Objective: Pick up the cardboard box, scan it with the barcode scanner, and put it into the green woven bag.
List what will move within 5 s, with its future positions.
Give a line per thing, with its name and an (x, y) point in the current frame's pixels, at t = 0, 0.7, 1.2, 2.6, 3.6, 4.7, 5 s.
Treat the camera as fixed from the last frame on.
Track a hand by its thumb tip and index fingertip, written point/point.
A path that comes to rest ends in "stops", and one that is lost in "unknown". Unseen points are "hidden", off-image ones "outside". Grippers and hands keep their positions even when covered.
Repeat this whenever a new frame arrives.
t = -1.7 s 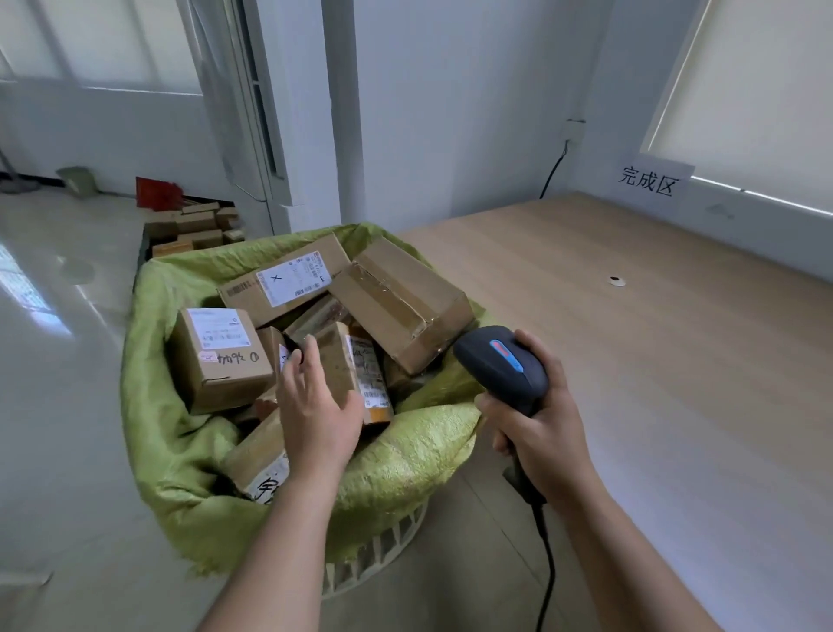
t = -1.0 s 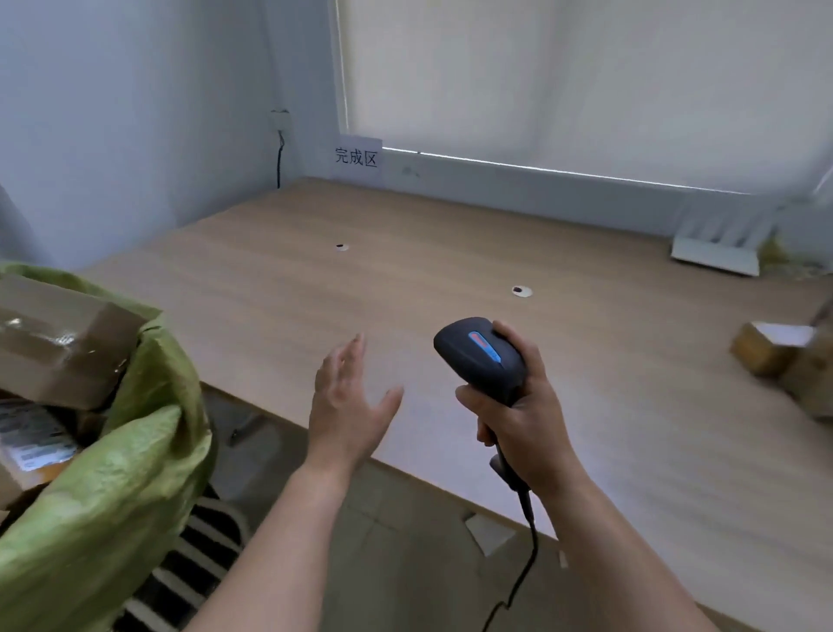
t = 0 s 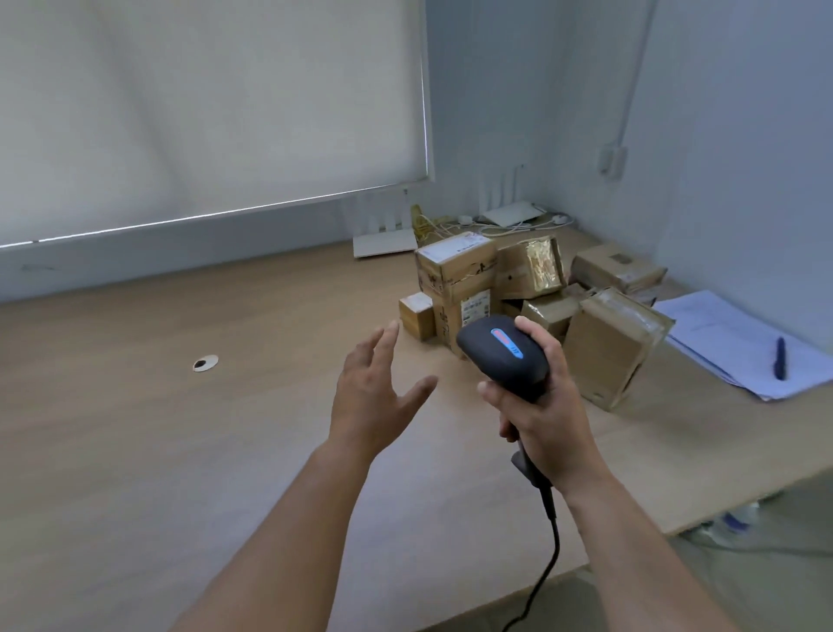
black barcode scanner: (506, 360) (504, 279) (489, 284) (415, 438) outside hidden hidden
cardboard box with red-stamped label: (456, 259) (456, 259) (439, 271) (306, 359) outside hidden hidden
left hand: (431, 373)/(390, 318) (466, 268)/(433, 226) (433, 301)/(416, 247) (291, 416)/(256, 333) outside unknown
right hand: (480, 387)/(513, 321) (486, 297)/(506, 252) (473, 304)/(492, 258) (398, 479)/(409, 397) outside unknown

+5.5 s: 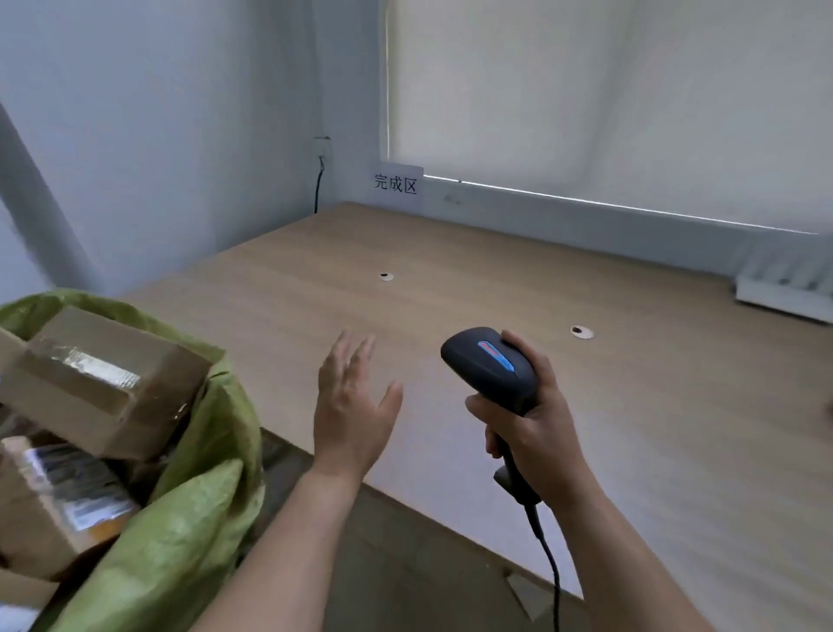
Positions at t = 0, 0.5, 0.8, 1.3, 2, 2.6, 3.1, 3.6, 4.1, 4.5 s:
black barcode scanner: (493, 371) outside outside outside outside outside outside outside outside outside
cardboard box with black printed characters: outside outside outside outside outside outside outside outside outside (830, 362)
left hand: (395, 379)/(370, 335) (742, 412)/(715, 359) outside outside outside outside outside outside outside/(828, 334) outside/(795, 331)
right hand: (472, 408)/(496, 337) outside outside outside outside outside outside outside outside outside

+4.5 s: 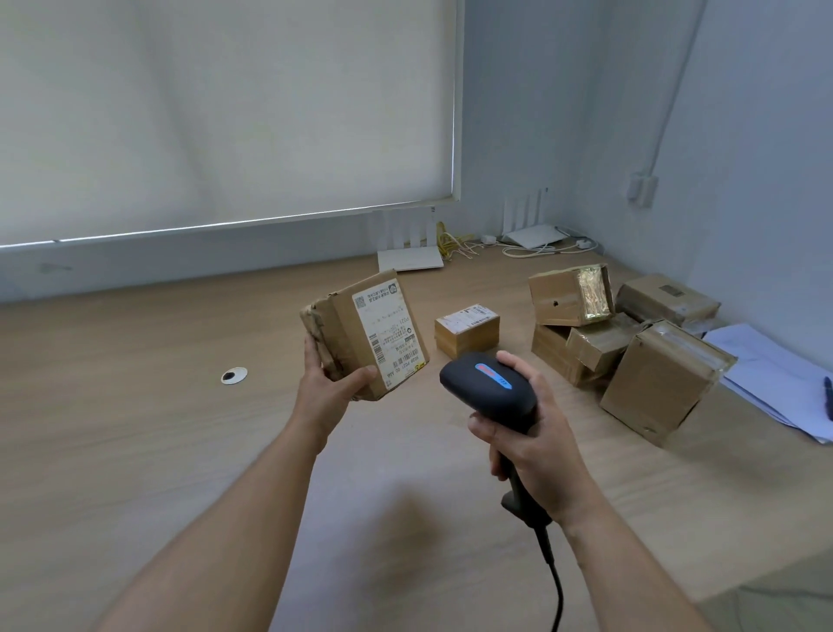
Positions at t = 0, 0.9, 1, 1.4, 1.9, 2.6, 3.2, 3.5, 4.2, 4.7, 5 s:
black barcode scanner: (492, 394) (207, 478) (107, 514) outside hidden hidden hidden hidden hidden hidden outside
cardboard box with black printed characters: (367, 336) (85, 482) outside outside hidden hidden hidden hidden hidden hidden hidden
left hand: (373, 374)/(316, 328) (100, 544)/outside outside unknown
right hand: (471, 424)/(493, 357) (189, 528)/(198, 433) (94, 569)/(88, 469) outside unknown

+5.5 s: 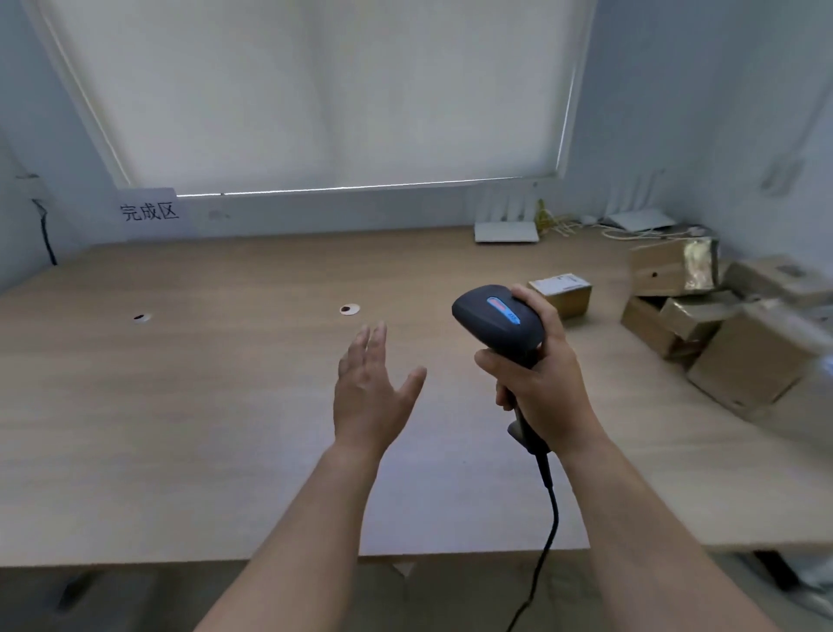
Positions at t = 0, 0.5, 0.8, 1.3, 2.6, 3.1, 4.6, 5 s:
black barcode scanner: (502, 327) (622, 282) (609, 261) (598, 271) (637, 286) (624, 286) (409, 342) (99, 445)
small yellow-taped cardboard box: (561, 296) (561, 296) (561, 296) (561, 296) (554, 304) (533, 289) (301, 366) outside
left hand: (418, 363)/(375, 318) (528, 306)/(500, 270) (534, 284)/(514, 257) (543, 279)/(531, 261) (562, 314)/(529, 284) (545, 306)/(507, 280) (328, 388)/(269, 361) (5, 533)/outside
right hand: (479, 360)/(507, 291) (594, 303)/(633, 250) (587, 279)/(618, 234) (583, 285)/(603, 250) (619, 301)/(644, 266) (605, 307)/(625, 263) (394, 377)/(406, 310) (85, 494)/(80, 405)

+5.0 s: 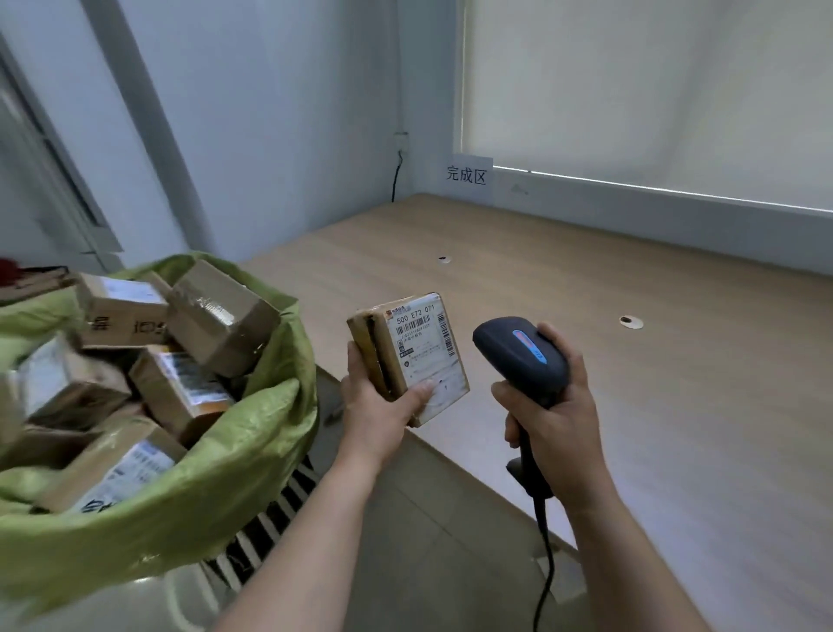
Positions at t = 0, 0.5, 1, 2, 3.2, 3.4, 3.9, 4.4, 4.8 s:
black barcode scanner: (525, 362) (324, 343) (218, 333) (293, 330) (309, 333) (310, 330) (313, 331) (337, 330) (411, 334)
small yellow-taped cardboard box: (409, 358) (156, 367) (29, 345) (164, 399) (142, 382) (142, 382) (200, 396) (230, 411) (248, 422)
left hand: (431, 383)/(375, 335) (227, 387)/(120, 362) (131, 370)/(36, 359) (212, 410)/(206, 374) (258, 425)/(267, 428) (236, 379)/(246, 380) (228, 407)/(237, 414) (264, 404)/(264, 401) (356, 356)/(345, 333)
right hand: (498, 390)/(531, 329) (307, 378)/(320, 309) (202, 364)/(218, 302) (274, 357)/(296, 301) (292, 357)/(313, 305) (290, 356)/(315, 301) (295, 363)/(317, 301) (320, 359)/(341, 299) (389, 361)/(422, 303)

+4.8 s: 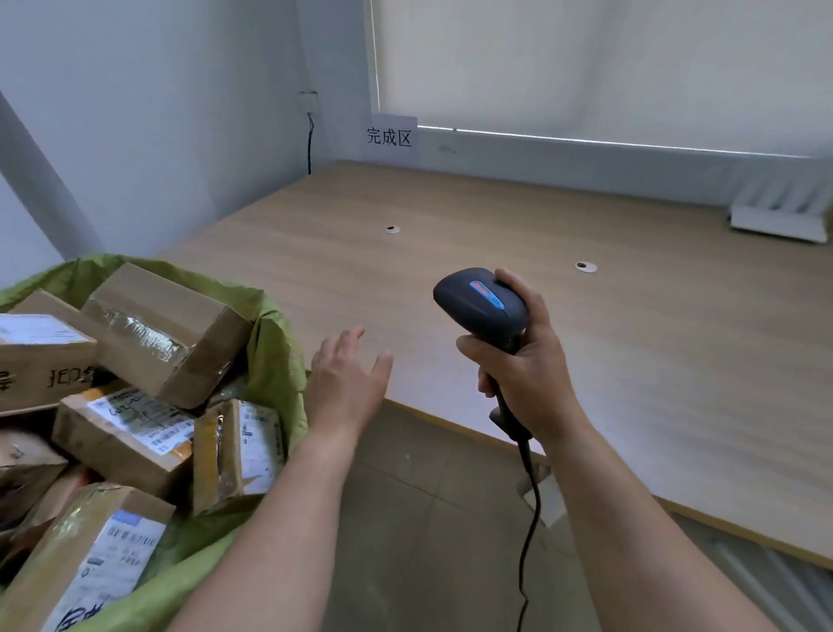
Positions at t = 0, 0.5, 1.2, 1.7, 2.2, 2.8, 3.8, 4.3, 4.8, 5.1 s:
black barcode scanner: (484, 310) (789, 320) outside outside outside outside outside outside outside outside
left hand: (382, 348)/(357, 324) (626, 326)/(590, 295) outside outside outside outside outside outside outside outside
right hand: (464, 345)/(490, 273) (740, 353)/(816, 281) outside outside outside outside outside outside outside outside

